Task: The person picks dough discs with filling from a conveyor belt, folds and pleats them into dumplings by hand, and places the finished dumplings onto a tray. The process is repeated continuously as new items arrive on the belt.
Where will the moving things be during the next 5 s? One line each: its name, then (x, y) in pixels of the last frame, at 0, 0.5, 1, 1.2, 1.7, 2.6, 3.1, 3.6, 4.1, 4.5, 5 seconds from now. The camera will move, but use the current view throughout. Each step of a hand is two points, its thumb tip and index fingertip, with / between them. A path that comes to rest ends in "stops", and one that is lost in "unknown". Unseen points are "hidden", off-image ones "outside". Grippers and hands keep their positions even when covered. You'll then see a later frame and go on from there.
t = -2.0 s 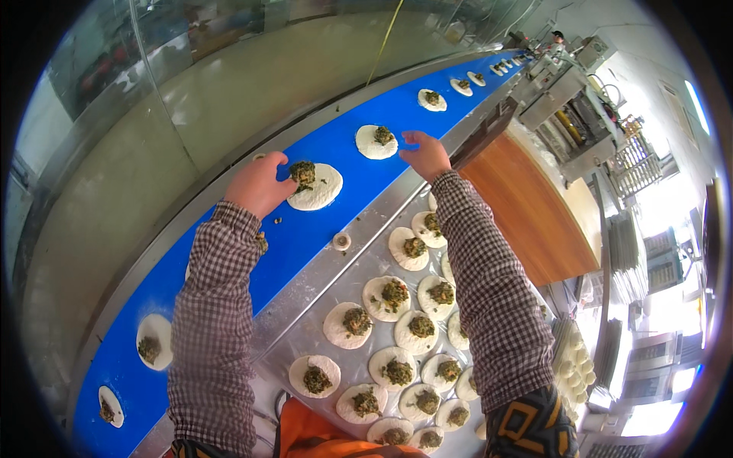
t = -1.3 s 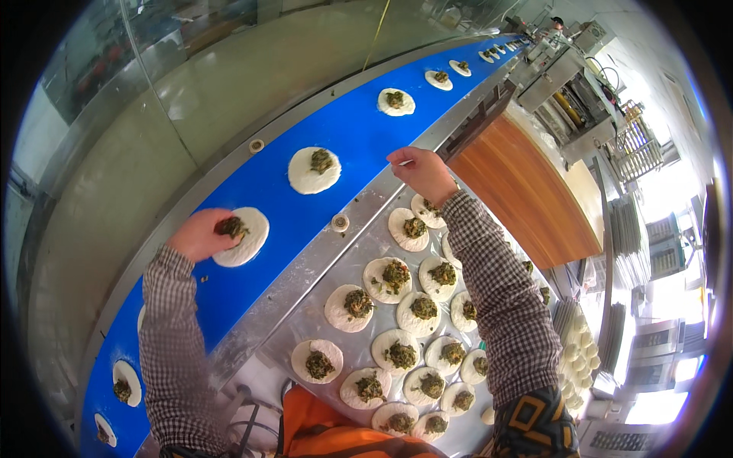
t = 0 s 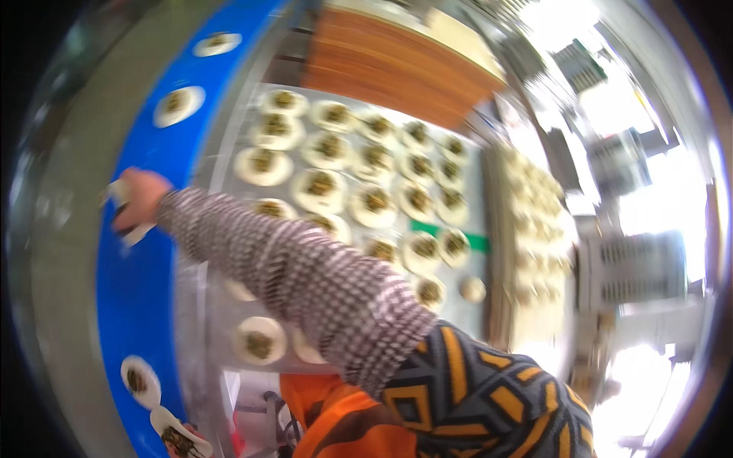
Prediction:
dough disc with vegetable filling: (180, 437) (415, 312) (473, 271) (479, 243) hidden hidden hidden (479, 221) stops
dough disc with vegetable filling: (129, 211) (500, 225) (483, 170) (474, 173) stops
dough disc with vegetable filling: hidden hidden hidden hidden (276, 49) (276, 49) (142, 201) (131, 283) (133, 351) (437, 329) (457, 336)
dough disc with vegetable filling: hidden hidden hidden hidden (316, 18) (316, 18) (167, 119) (150, 181) (311, 244) (483, 256) (481, 262)
small clump of vegetable filling: hidden hidden hidden hidden hidden hidden hidden hidden (200, 243) (345, 251) (345, 251)
left hand: (175, 429)/(164, 414) (418, 323)/(411, 295) (476, 283)/(470, 266) (487, 250)/(476, 236) (487, 220)/(486, 217) (158, 179)/(136, 164) (149, 202)/(136, 197) (126, 291)/(120, 282) (108, 337)/(105, 322) (428, 327)/(424, 304) (460, 331)/(456, 315)
right hand: (124, 230)/(130, 182) (480, 215)/(483, 199) (472, 169)/(463, 155) (469, 174)/(459, 156) (505, 159)/(501, 142) (225, 71)/(212, 58) (184, 116)/(173, 110) (145, 195)/(154, 181) (282, 236)/(249, 200) (484, 250)/(474, 233) (451, 242)/(449, 221)

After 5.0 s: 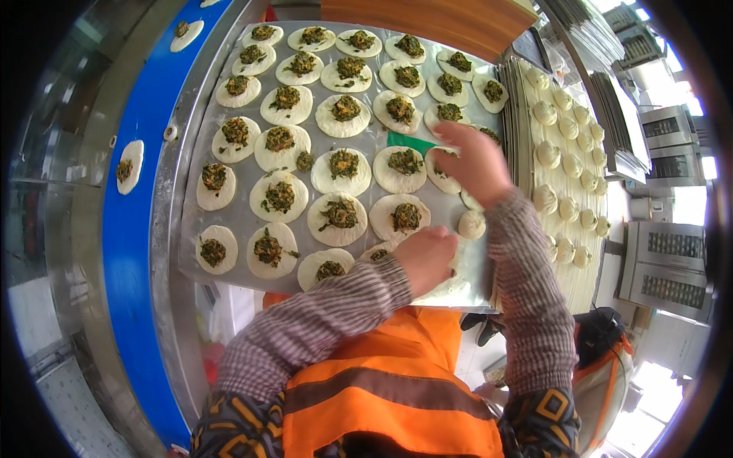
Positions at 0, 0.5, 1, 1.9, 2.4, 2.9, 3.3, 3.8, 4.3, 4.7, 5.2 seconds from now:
dough disc with vegetable filling: (441, 278) (436, 259) stops
small clump of vegetable filling: (305, 161) (320, 156) (489, 187) hidden hidden hidden hidden hidden hidden hidden hidden
filled dough wrapper (dumpling): hidden outside outside (143, 162) (119, 224) (111, 292) (117, 337) (124, 355) (288, 228) (375, 242) (369, 246)
dough disc with vegetable filling: hidden hidden outside outside (117, 121) (111, 185) (94, 218) (495, 239) (473, 266) stops
left hand: (445, 271)/(443, 252) (269, 268)/(276, 249) (332, 282)/(338, 261) (140, 168)/(127, 160) (131, 232)/(124, 227) (132, 290)/(132, 288) (147, 335)/(142, 332) (110, 354)/(113, 338) (259, 213)/(280, 200) (366, 226)/(380, 214) (375, 243)/(378, 222)
right hand: (437, 157)/(435, 133) (325, 163)/(324, 153) (490, 188)/(492, 182) (204, 54)/(190, 48) (154, 115)/(156, 106) (138, 184)/(142, 157) (129, 191)/(129, 168) (498, 241)/(503, 217) (473, 281)/(497, 269) (454, 245)/(449, 232) (392, 241)/(396, 232)

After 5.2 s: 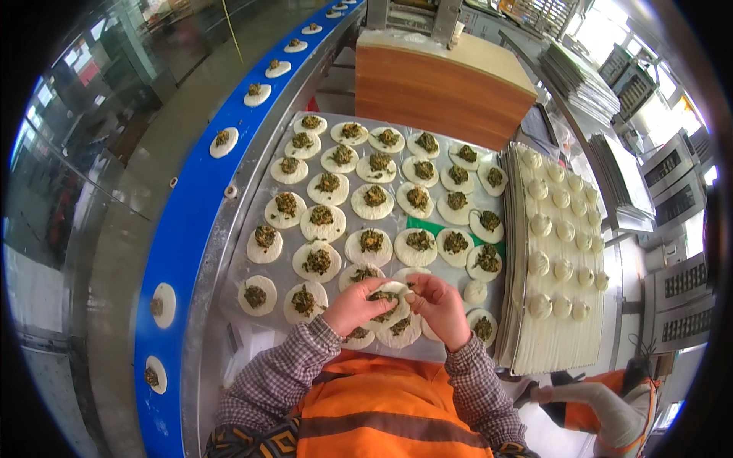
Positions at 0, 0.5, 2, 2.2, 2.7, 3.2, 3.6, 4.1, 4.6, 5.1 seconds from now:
filled dough wrapper (dumpling): (387, 303) (386, 313) (380, 308) (380, 311) (383, 307) (394, 309) (402, 296) (403, 291) stops
left hand: (392, 301)/(396, 286) (391, 310)/(395, 292) (381, 309)/(389, 293) (381, 315)/(388, 296) (383, 307)/(393, 296) (387, 310)/(402, 294) (399, 297)/(407, 282) (395, 296)/(408, 280) (398, 277)/(411, 278) (399, 254)/(398, 280)
right hand: (406, 298)/(409, 292) (409, 314)/(414, 304) (400, 312)/(401, 307) (397, 314)/(399, 308) (400, 315)/(405, 305) (405, 313)/(409, 301) (410, 303)/(416, 291) (413, 299)/(420, 290) (412, 296)/(415, 288) (413, 294)/(416, 280)

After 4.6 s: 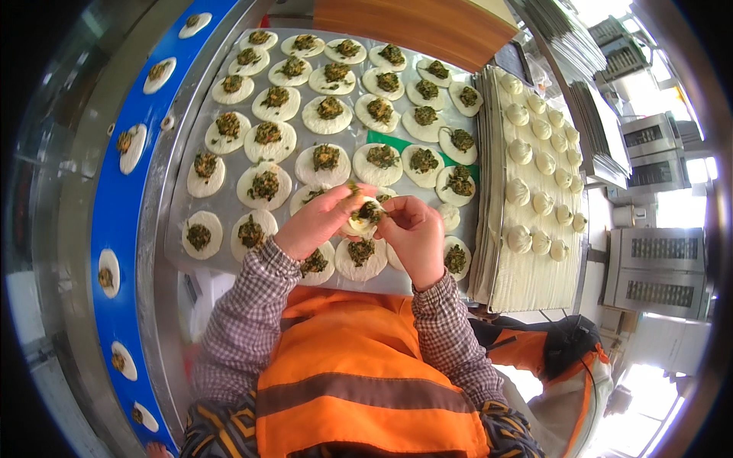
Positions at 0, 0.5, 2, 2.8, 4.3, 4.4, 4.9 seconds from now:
filled dough wrapper (dumpling): (363, 215) (367, 209) (375, 211) (360, 207) (506, 285) (519, 293) (511, 287)
left hand: (360, 198)/(375, 200) (360, 171)/(359, 203) (373, 172)/(383, 184) (344, 153)/(383, 179) (418, 194)/(427, 179) (429, 202)/(432, 181) (311, 126)/(308, 104)
right hand: (376, 221)/(380, 211) (377, 218)/(380, 202) (385, 219)/(388, 199) (375, 222)/(373, 199) (497, 299)/(515, 278) (509, 296)/(530, 272) (487, 243)/(490, 216)

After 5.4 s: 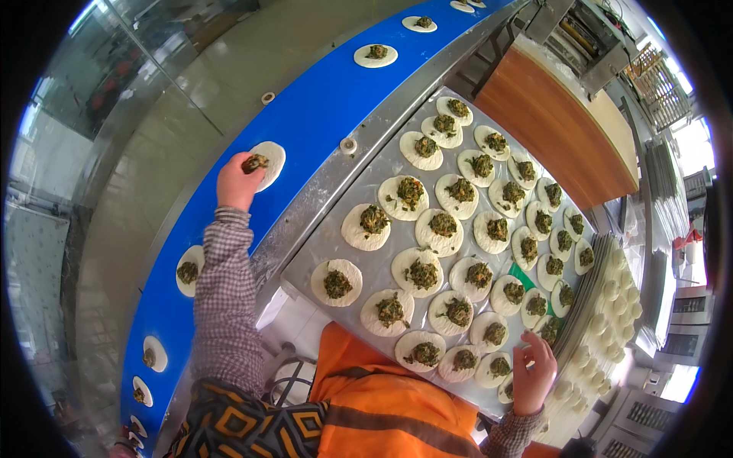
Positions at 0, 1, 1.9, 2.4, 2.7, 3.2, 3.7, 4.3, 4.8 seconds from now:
filled dough wrapper (dumpling): (263, 166) (280, 286) (467, 361) (495, 350) (506, 348) (518, 363) (512, 359) (467, 348) (488, 350)
left hand: (263, 168)/(251, 157) (251, 264)/(263, 240) (439, 320)/(454, 292) (448, 311)/(461, 290) (451, 306)/(465, 295) (443, 312)/(459, 294) (455, 323)/(466, 308) (451, 316)/(461, 304) (453, 306)/(460, 297)
right hand: (520, 353)/(527, 337) (432, 316)/(433, 295) (457, 313)/(463, 301) (473, 317)/(479, 305) (477, 318)/(480, 308) (473, 327)/(474, 317) (478, 331)/(483, 318) (468, 325)/(475, 314) (464, 322)/(471, 312)

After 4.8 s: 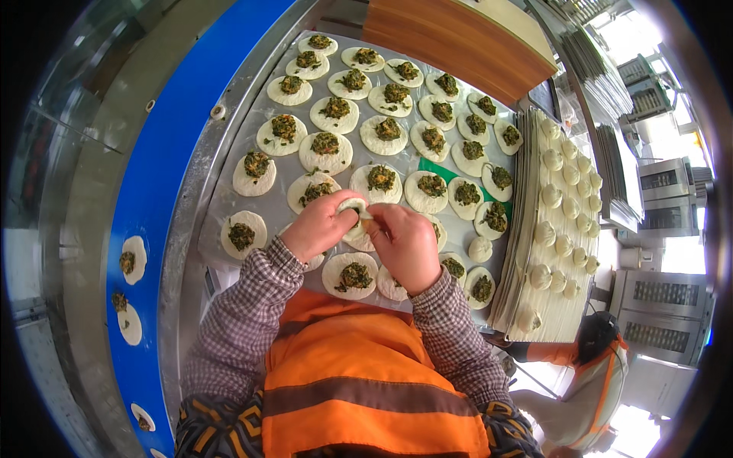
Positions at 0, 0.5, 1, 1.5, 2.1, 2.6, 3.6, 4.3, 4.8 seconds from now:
filled dough wrapper (dumpling): (355, 221) (359, 203) (354, 215) (361, 212) (362, 221) (366, 223) (370, 218) (359, 216) (367, 221)
left hand: (354, 214)/(365, 205) (340, 171)/(365, 188) (338, 166)/(367, 196) (353, 184)/(368, 195) (369, 181)/(372, 202) (363, 173)/(384, 201) (358, 172)/(382, 196) (328, 162)/(370, 193) (342, 167)/(385, 186)
right hand: (370, 225)/(373, 211) (376, 213)/(382, 207) (368, 222)/(374, 208) (376, 223)/(382, 207) (379, 230)/(386, 217) (381, 240)/(389, 222) (382, 225)/(388, 209) (378, 216)/(378, 205) (384, 249)/(411, 201)

